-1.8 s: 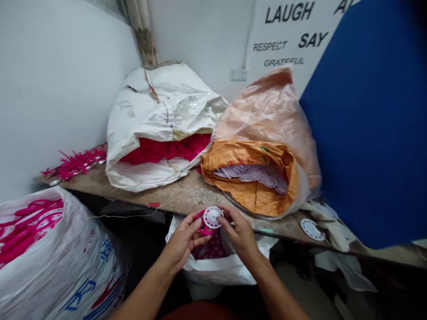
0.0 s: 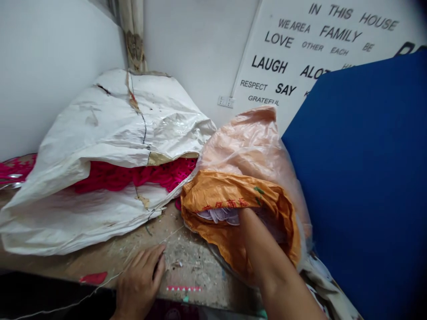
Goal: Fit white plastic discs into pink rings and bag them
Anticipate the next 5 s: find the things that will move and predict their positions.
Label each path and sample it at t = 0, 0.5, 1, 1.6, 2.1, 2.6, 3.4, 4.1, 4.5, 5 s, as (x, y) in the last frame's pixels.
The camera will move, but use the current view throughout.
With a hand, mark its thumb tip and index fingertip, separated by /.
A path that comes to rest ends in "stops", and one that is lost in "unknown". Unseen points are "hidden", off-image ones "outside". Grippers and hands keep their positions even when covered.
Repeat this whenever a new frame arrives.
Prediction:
white perforated plastic disc: hidden hidden hidden hidden hidden hidden hidden (237, 253) (208, 309) outside
pink plastic ring: hidden hidden hidden hidden hidden hidden hidden (125, 221) (195, 317) outside
left hand: (163, 260)/(165, 247) (161, 261)/(164, 250) (161, 261)/(165, 249) (123, 183)/(120, 172) unknown

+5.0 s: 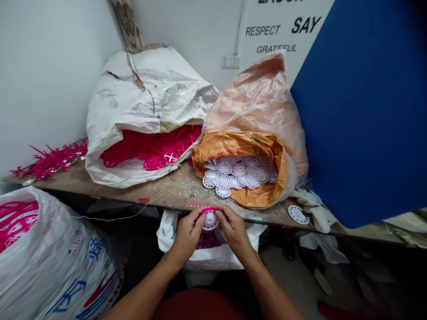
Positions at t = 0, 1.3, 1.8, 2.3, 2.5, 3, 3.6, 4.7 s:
white perforated plastic disc: (223, 191) (224, 189) (229, 198) (211, 202) (207, 209) (207, 213) (186, 237) hidden
pink plastic ring: hidden (155, 164) (151, 160) (206, 205) (206, 205) (206, 211) (186, 237) hidden
white perforated plastic disc: hidden hidden hidden hidden hidden hidden (257, 177) (206, 204)
pink plastic ring: hidden hidden hidden (150, 162) (150, 162) (150, 162) (150, 162) (190, 207)
left hand: (206, 216)/(210, 208) (152, 163)/(157, 159) (153, 163)/(153, 164) (203, 201)/(205, 197) (202, 203)/(206, 198) (206, 216)/(204, 207) (153, 175)/(155, 170) (191, 208)/(186, 194)
right hand: (215, 211)/(210, 208) (228, 194)/(228, 189) (232, 192)/(234, 184) (213, 200)/(214, 192) (214, 204)/(210, 199) (212, 215)/(210, 206) (251, 182)/(254, 179) (214, 203)/(214, 198)

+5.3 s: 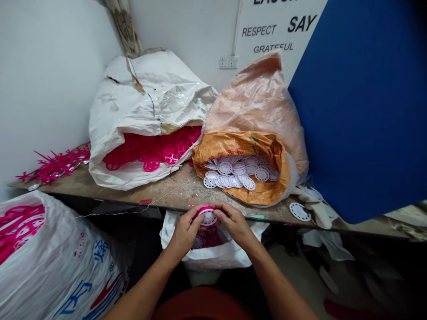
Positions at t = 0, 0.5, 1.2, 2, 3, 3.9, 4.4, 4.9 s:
white perforated plastic disc: (247, 182) (247, 182) (244, 183) (227, 190) (208, 212) hidden hidden hidden
pink plastic ring: hidden hidden hidden (180, 185) (207, 211) hidden hidden hidden
white perforated plastic disc: hidden hidden hidden hidden (242, 179) (242, 178) (218, 200) (215, 212)
pink plastic ring: (151, 164) (151, 164) (151, 164) (151, 164) (151, 164) (148, 162) (204, 205) (211, 208)
left hand: (205, 214)/(209, 207) (208, 216)/(205, 206) (165, 190)/(167, 184) (174, 185)/(175, 187) (208, 218)/(205, 208) (153, 167)/(155, 167) (201, 216)/(206, 217) (210, 209)/(212, 202)
right hand: (215, 211)/(209, 208) (215, 207)/(213, 203) (242, 186)/(245, 180) (236, 189)/(236, 184) (210, 219)/(210, 206) (244, 179)/(249, 174) (226, 196)/(227, 200) (219, 210)/(216, 202)

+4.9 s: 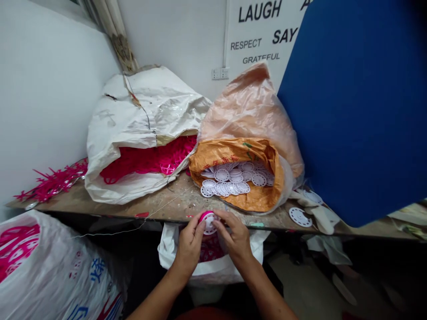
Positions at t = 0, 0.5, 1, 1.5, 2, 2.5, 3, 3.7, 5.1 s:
white perforated plastic disc: hidden (242, 187) (242, 187) (244, 185) (207, 207) (204, 229) (198, 231) hidden hidden
pink plastic ring: hidden hidden hidden (166, 168) (192, 212) (203, 222) (197, 229) hidden hidden
white perforated plastic disc: hidden hidden hidden hidden hidden (237, 191) (237, 191) (238, 188) (201, 228)
pink plastic ring: hidden hidden hidden hidden hidden hidden hidden (168, 167) (201, 226)
left hand: (205, 220)/(208, 212) (207, 229)/(205, 218) (173, 208)/(176, 199) (167, 169)/(165, 163) (191, 211)/(191, 205) (200, 223)/(203, 217) (197, 235)/(198, 222) (169, 169)/(167, 166) (206, 233)/(202, 223)
right hand: (215, 220)/(212, 212) (211, 225)/(210, 217) (239, 187)/(241, 184) (242, 186)/(244, 185) (214, 205)/(214, 198) (209, 219)/(204, 217) (214, 215)/(211, 206) (238, 192)/(238, 188) (210, 223)/(206, 219)

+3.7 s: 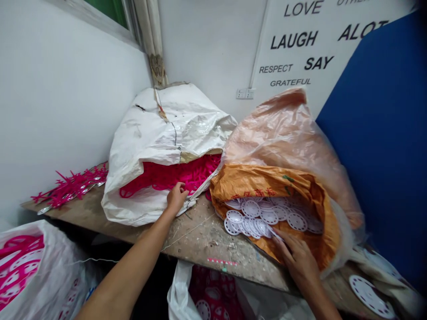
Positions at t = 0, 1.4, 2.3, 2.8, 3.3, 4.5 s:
white perforated plastic disc: (274, 233) (235, 296) hidden hidden hidden hidden
pink plastic ring: (187, 188) (232, 288) hidden hidden hidden hidden
white perforated plastic disc: hidden (260, 227) (260, 227) (259, 226) (258, 230) (246, 268)
pink plastic ring: hidden hidden hidden hidden (174, 182) (227, 270)
left hand: (189, 191)/(187, 187) (241, 306)/(231, 280) (195, 209)/(199, 205) (185, 193)/(187, 193) (178, 183)/(177, 179) (216, 270)/(217, 263)
right hand: (276, 240)/(271, 231) (245, 288)/(237, 278) (265, 234)/(263, 223) (265, 235)/(261, 225) (265, 236)/(261, 228) (269, 285)/(260, 272)

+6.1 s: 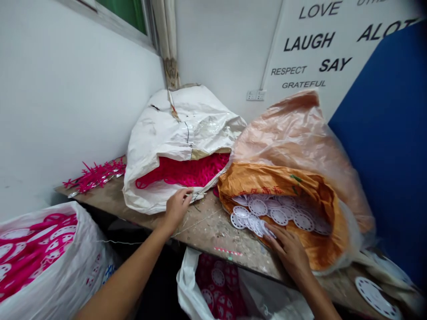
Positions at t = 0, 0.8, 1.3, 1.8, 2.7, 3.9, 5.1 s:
white perforated plastic disc: (268, 230) (290, 229) (248, 274) (244, 273) hidden hidden hidden
pink plastic ring: hidden (205, 217) (240, 262) (240, 266) hidden hidden hidden
white perforated plastic disc: hidden (269, 232) (269, 232) (269, 232) (265, 230) (253, 262) hidden
pink plastic ring: hidden hidden hidden hidden (182, 180) (247, 269) hidden
left hand: (192, 196)/(195, 192) (205, 216)/(203, 212) (241, 264)/(239, 251) (245, 279)/(238, 258) (186, 178)/(186, 175) (241, 269)/(237, 249) (207, 230)/(209, 221)
right hand: (266, 235)/(264, 225) (290, 235)/(285, 227) (254, 269)/(247, 252) (254, 265)/(247, 258) (269, 241)/(266, 232) (261, 265)/(255, 251) (258, 233)/(257, 223)

